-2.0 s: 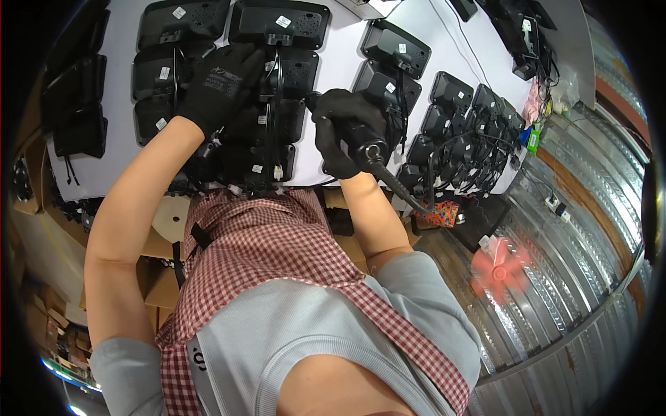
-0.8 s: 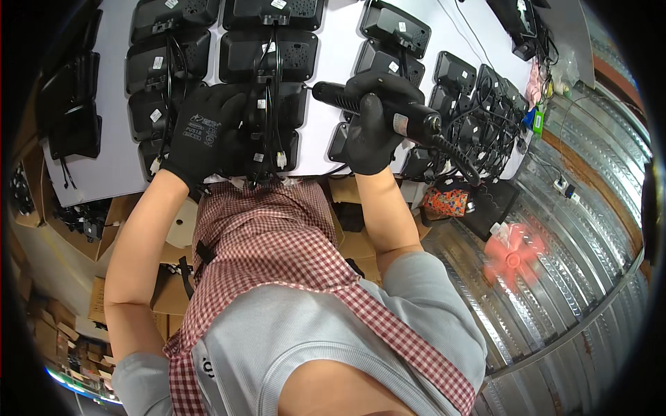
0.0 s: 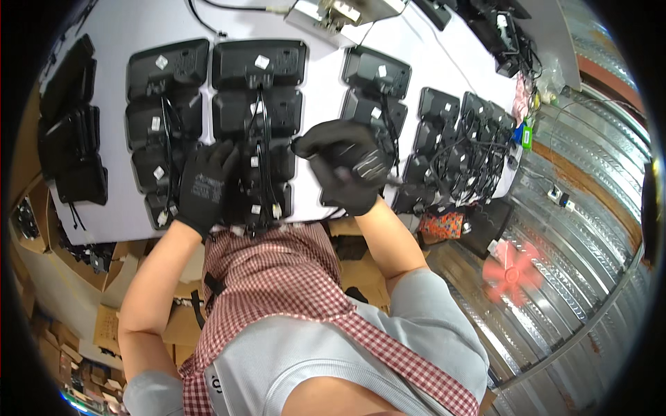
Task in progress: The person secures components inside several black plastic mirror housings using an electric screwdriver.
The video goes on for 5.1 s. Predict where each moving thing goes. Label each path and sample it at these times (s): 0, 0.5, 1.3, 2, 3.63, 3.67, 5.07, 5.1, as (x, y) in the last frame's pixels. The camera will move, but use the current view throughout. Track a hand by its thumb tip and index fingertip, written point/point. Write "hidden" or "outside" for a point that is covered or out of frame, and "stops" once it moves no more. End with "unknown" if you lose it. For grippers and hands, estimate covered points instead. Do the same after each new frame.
black electric screwdriver: (341, 158) (403, 48) (347, 219) (332, 219) (359, 266) (359, 271) (371, 291) (370, 293)
left hand: (225, 173)/(235, 144) (243, 186)/(242, 140) (231, 176)/(241, 138) (234, 181)/(238, 145) (264, 232)/(256, 202) (268, 231)/(259, 201) (264, 224)/(267, 245) (265, 225)/(267, 246)
right hand: (308, 159)/(316, 138) (356, 34)/(381, 12) (334, 212)/(350, 194) (302, 217)/(308, 207) (364, 267)/(381, 246) (368, 273)/(385, 253) (400, 302)/(425, 289) (399, 304)/(424, 291)

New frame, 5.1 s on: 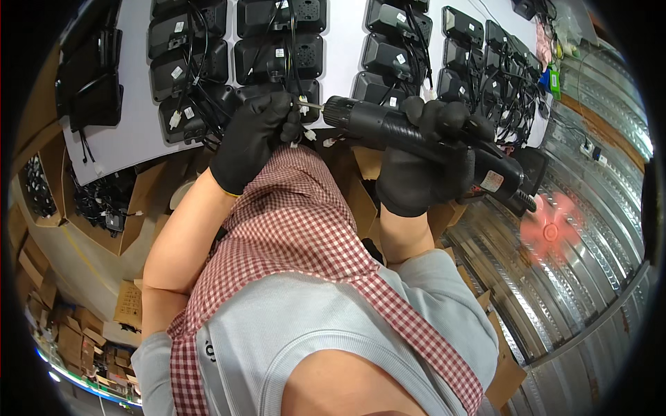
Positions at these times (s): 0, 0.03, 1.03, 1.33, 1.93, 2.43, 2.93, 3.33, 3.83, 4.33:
black electric screwdriver: (425, 140) (424, 140) (394, 113) (374, 99) (339, 104) outside (399, 89) (383, 132) (356, 147) (433, 21)
left hand: (287, 91)/(290, 123) (288, 91)/(290, 123) (268, 115)/(275, 87) (259, 126)/(266, 92) (260, 118)/(266, 92) (267, 120)/(270, 91) (266, 111)/(272, 81) (265, 116)/(271, 85) (265, 113)/(271, 82) (269, 111)/(276, 81)
right hand: (465, 154)/(492, 127) (464, 153)/(492, 126) (385, 100)/(402, 80) (361, 88)/(376, 70) (309, 93)/(313, 82) outside (385, 73)/(396, 58) (369, 119)/(379, 107) (328, 128)/(333, 120) (416, 6)/outside

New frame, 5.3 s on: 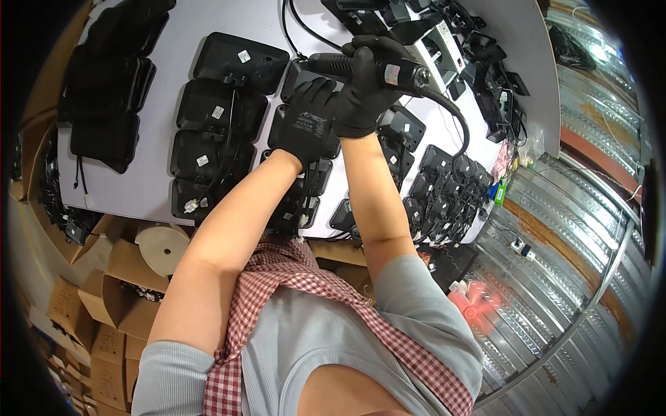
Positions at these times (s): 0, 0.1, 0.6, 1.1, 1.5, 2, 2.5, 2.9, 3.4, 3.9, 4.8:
black electric screwdriver: (368, 71) (365, 68) (341, 46) (341, 24) (318, 29) (347, 20) (376, 41) (338, 55) (389, 84) (436, 111) (323, 135)
right hand: (356, 49)/(378, 41) (354, 46)/(377, 39) (300, 44)/(307, 33) (333, 2)/outside (301, 6)/outside outside (375, 20)/(384, 15) (313, 41)/(326, 32) (369, 61)/(380, 54) (426, 88)/(444, 85) (295, 116)/(299, 105)

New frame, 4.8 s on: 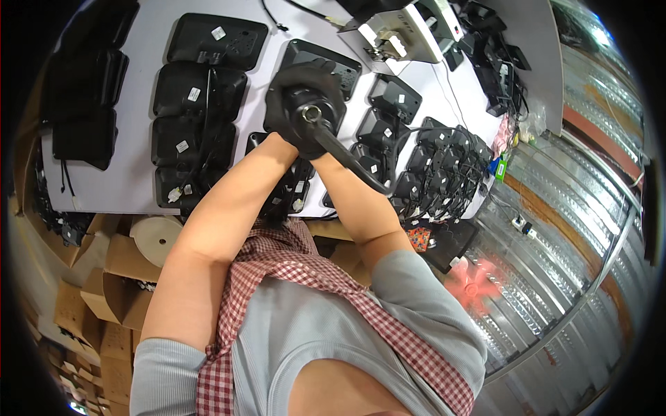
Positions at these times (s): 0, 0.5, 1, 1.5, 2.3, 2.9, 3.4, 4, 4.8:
black electric screwdriver: (307, 108) (443, 91) (358, 115) (340, 117) (452, 106) (351, 149) (305, 174) (440, 90) (317, 165)
left hand: (321, 90)/(328, 76) (334, 105)/(337, 76) (330, 129)/(329, 99) (332, 118)/(333, 99) (327, 131)/(336, 94) (332, 148)/(331, 124) (283, 135)/(302, 130) (319, 151)/(329, 117) (288, 162)/(283, 144)
right hand: (275, 90)/(279, 77) (445, 71)/(458, 67) (340, 99)/(361, 78) (302, 103)/(314, 92) (456, 84)/(469, 82) (323, 138)/(340, 122) (274, 181)/(274, 147) (439, 64)/(456, 59) (279, 158)/(286, 142)

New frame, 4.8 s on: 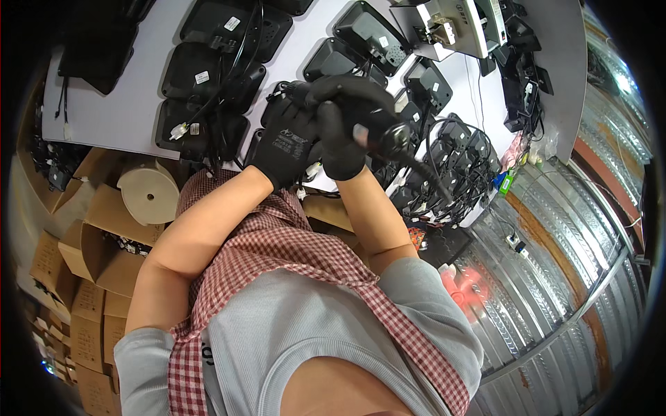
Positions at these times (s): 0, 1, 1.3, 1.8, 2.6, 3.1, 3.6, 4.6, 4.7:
black electric screwdriver: (359, 120) (483, 75) (440, 126) (337, 160) (502, 87) (420, 126) (314, 180) (495, 79) (493, 76)
left hand: (308, 125)/(307, 104) (328, 137)/(335, 105) (332, 146)/(340, 118) (333, 148)/(339, 128) (327, 146)/(341, 115) (303, 178)/(305, 147) (306, 174)/(307, 149) (315, 178)/(317, 146) (315, 180)/(318, 147)
right hand: (315, 104)/(330, 87) (473, 51)/(494, 53) (437, 111)/(457, 97) (303, 165)/(308, 135) (513, 74)/(520, 72) (430, 111)/(443, 95) (287, 180)/(293, 152) (503, 63)/(515, 63) (490, 53)/(508, 57)

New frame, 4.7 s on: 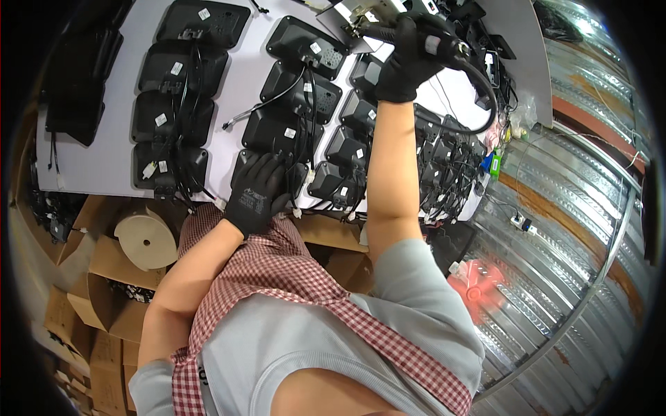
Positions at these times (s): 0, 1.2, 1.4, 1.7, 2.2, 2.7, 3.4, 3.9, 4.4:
black electric screwdriver: (416, 41) (253, 226) (276, 193) (403, 157) (415, 103) (405, 51) outside outside outside
left hand: (285, 197)/(280, 164) (278, 203)/(284, 176) (275, 207)/(281, 184) (289, 104)/(304, 83) (370, 5)/outside outside (189, 46)/(217, 6) (195, 41)/(217, 13) (196, 45)/(218, 10)
right hand: (404, 20)/(423, 16) (233, 235)/(223, 215) (261, 209)/(253, 185) (407, 149)/(417, 137) (417, 89)/(433, 83) (404, 32)/(423, 35) outside outside outside

